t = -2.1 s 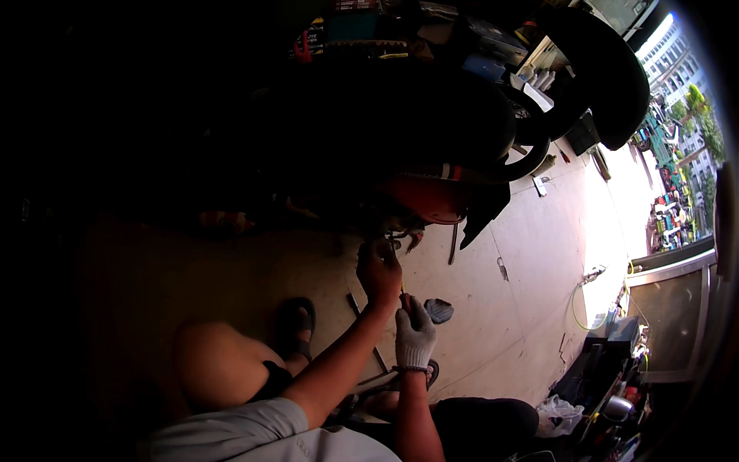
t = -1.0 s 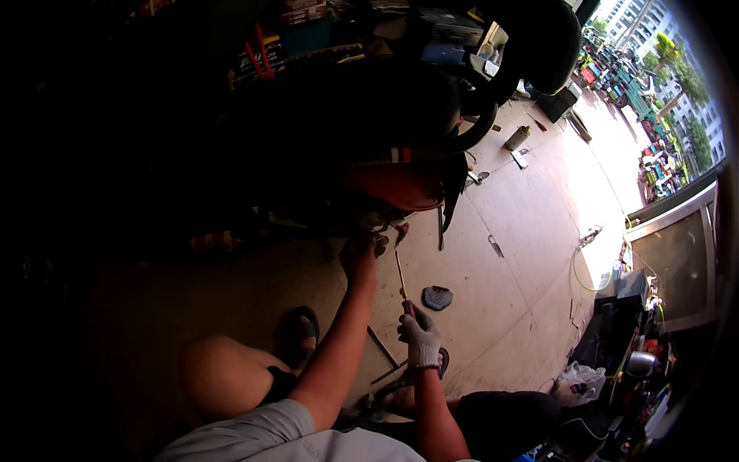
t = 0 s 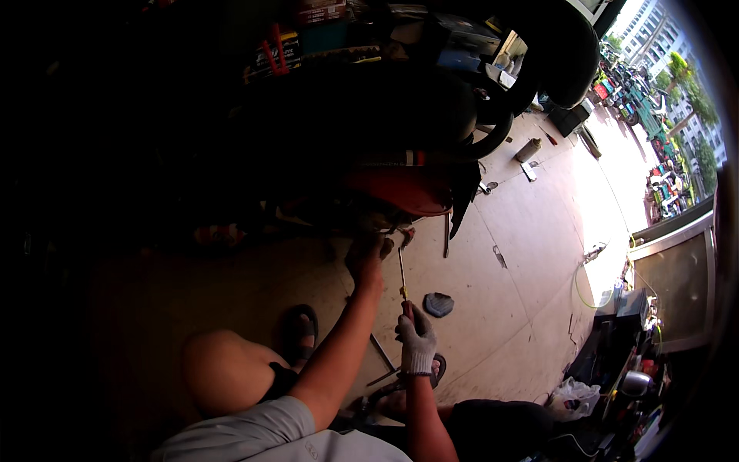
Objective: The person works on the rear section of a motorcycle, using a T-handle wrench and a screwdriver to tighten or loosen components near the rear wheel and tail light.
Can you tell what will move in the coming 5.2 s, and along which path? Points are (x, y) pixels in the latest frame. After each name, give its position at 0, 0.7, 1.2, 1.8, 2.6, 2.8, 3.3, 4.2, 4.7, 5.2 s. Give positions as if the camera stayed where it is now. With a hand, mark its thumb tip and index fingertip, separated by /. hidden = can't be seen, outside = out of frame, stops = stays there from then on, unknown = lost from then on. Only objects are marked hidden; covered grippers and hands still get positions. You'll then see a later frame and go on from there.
screwdriver with red and yellow handle: (404, 291) (394, 287) (394, 285) (396, 281) (393, 273) (392, 271) (390, 267) hidden hidden hidden
left hand: (380, 236)/(375, 232) (376, 239)/(379, 235) (375, 239)/(379, 236) (375, 238)/(379, 237) (410, 228)/(407, 216) (410, 225)/(408, 215) (406, 231)/(404, 213) (413, 304)/(415, 297) (414, 308)/(415, 303) (417, 305)/(419, 301)
right hand: (405, 318)/(409, 307) (399, 314)/(404, 302) (399, 312)/(405, 299) (404, 304)/(407, 293) (403, 300)/(406, 292) (405, 300)/(409, 292) (399, 298)/(401, 294) (369, 355)/(374, 355) (366, 352)/(369, 357) (363, 355)/(366, 356)

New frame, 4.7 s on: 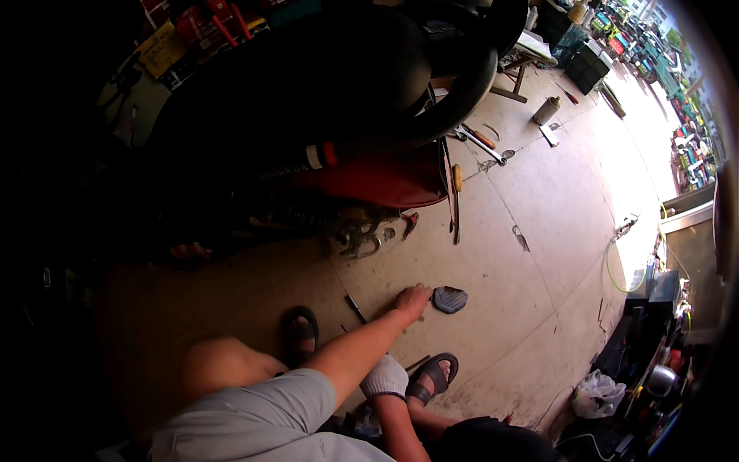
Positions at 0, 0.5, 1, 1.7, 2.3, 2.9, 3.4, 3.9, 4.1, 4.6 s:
screwdriver with red and yellow handle: hidden hidden hidden (361, 324) (347, 348) (346, 350) (343, 341) (350, 332) stops
left hand: (425, 302)/(425, 296) (427, 299)/(430, 293) (420, 300)/(420, 295) (309, 250)/(316, 245) (311, 267)/(329, 264) (313, 278)/(328, 269) (317, 282)/(331, 273) (329, 268)/(338, 259) (328, 265)/(333, 255) (321, 263)/(325, 258)
right hand: (361, 360)/(368, 364) (359, 362)/(366, 361) (349, 365)/(356, 367) (367, 361)/(378, 339) (359, 380)/(369, 358) (360, 380)/(369, 356) (353, 374)/(353, 348) (358, 367)/(359, 340) (363, 365)/(364, 339) (361, 365)/(365, 340)

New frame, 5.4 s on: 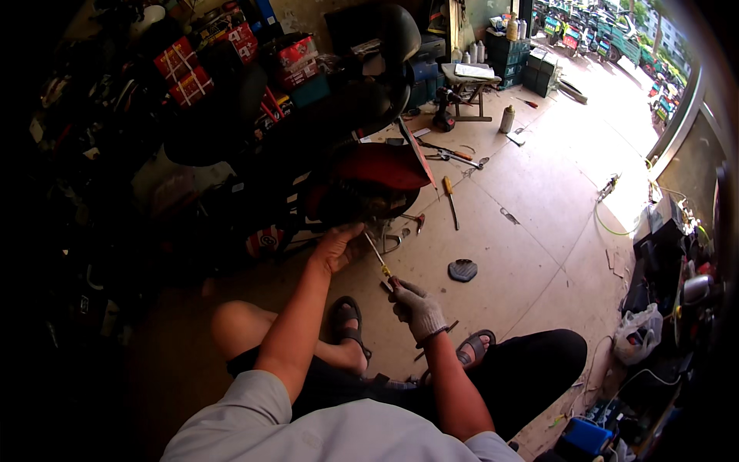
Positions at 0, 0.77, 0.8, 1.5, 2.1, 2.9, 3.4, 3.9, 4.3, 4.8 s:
screwdriver with red and yellow handle: (386, 270) (382, 273) (383, 273) (384, 268) (390, 270) (396, 250) stops
left hand: (360, 226)/(364, 226) (364, 224)/(369, 225) (365, 223)/(370, 224) (363, 219)/(373, 222) (383, 229)/(386, 233) (379, 218)/(388, 221) (380, 218)/(388, 222) (382, 222)/(389, 226) (373, 219)/(369, 220) (394, 182)/(403, 152)
right hand: (400, 290)/(393, 282) (395, 290)/(385, 286) (395, 289)/(386, 285) (396, 287)/(389, 281) (397, 283)/(391, 282) (401, 264)/(401, 262) stops

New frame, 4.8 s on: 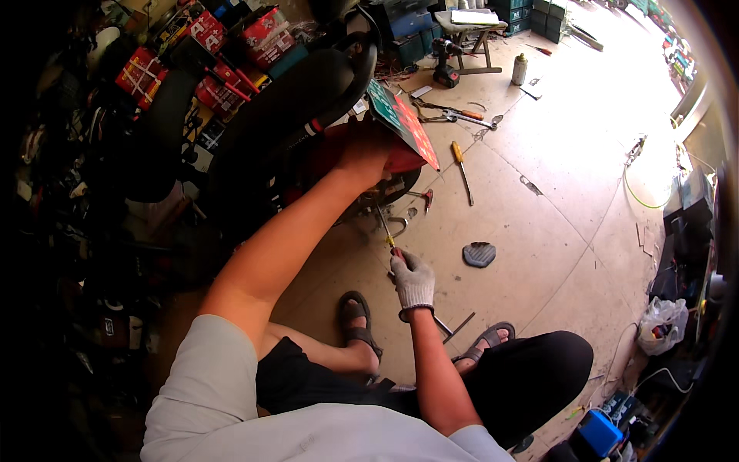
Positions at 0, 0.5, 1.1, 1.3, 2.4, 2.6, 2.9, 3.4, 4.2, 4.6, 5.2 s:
left hand: (383, 166)/(390, 128) (385, 157)/(388, 135) (393, 140)/(391, 130) (393, 141)/(391, 131) (392, 144)/(391, 130) (393, 142)/(392, 128) (390, 152)/(393, 131) (390, 140)/(387, 131) (390, 144)/(388, 132) (389, 140)/(387, 130) (388, 152)/(389, 133)

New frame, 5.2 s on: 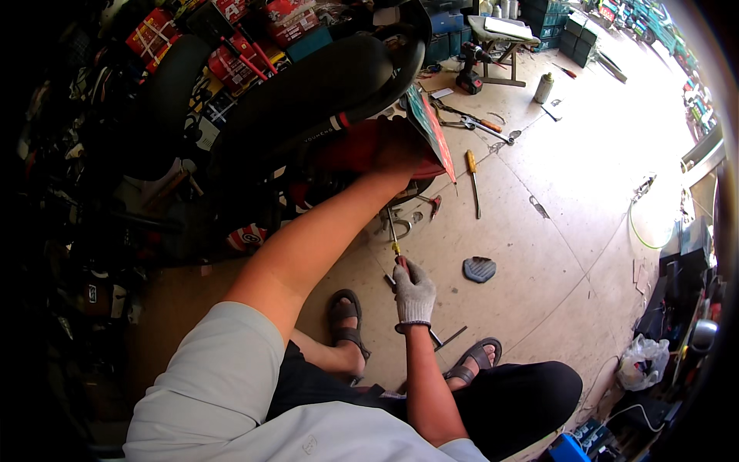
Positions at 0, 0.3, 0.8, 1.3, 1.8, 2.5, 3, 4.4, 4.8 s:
screwdriver with red and yellow handle: (396, 247) (394, 248) (394, 247) (392, 249) (393, 250) (422, 287) (420, 322) (417, 313) (417, 313)
left hand: (408, 152)/(412, 133) (411, 142)/(410, 132) (409, 146)/(411, 133) (411, 161)/(416, 132) (413, 143)/(411, 132) (416, 141)/(414, 132) (408, 164)/(417, 129) (403, 176)/(410, 141) (403, 175)/(407, 143)
right hand: (401, 268)/(403, 264) (399, 270)/(402, 265) (401, 262)/(393, 265) (399, 264)/(394, 266) (398, 265)/(394, 266) (422, 297)/(420, 300) (426, 295)/(434, 291) (383, 212)/(389, 205) (382, 210)/(386, 203)

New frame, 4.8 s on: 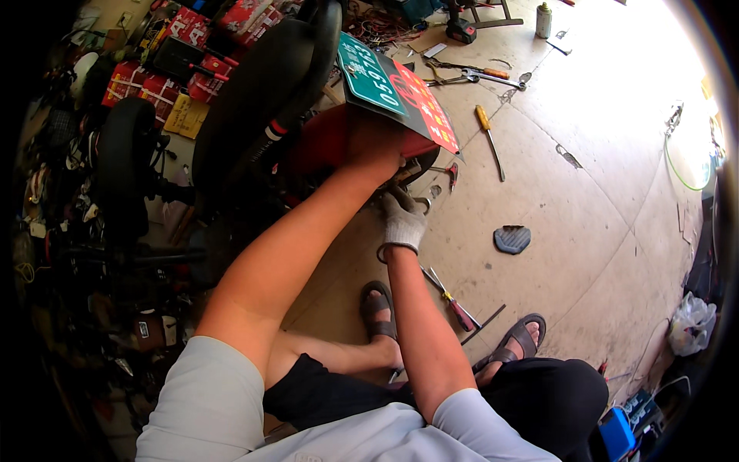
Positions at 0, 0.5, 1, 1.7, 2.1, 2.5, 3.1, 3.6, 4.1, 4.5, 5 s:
left hand: (400, 154)/(395, 116) (404, 151)/(400, 109) (399, 129)/(398, 112) (399, 128)/(400, 112) (401, 149)/(398, 107) (400, 119)/(401, 107) (395, 123)/(398, 110) (411, 145)/(409, 103) (401, 132)/(405, 107) (407, 147)/(405, 105) (401, 136)/(407, 105)
right hand: (388, 195)/(393, 186) (390, 190)/(391, 186) (389, 192)/(391, 188) (389, 193)/(397, 190) (389, 187)/(395, 190) (387, 191)/(392, 195) (385, 192)/(380, 196) (397, 186)/(390, 187) (396, 189)/(380, 194) (394, 191)/(383, 198) (394, 191)/(388, 198)

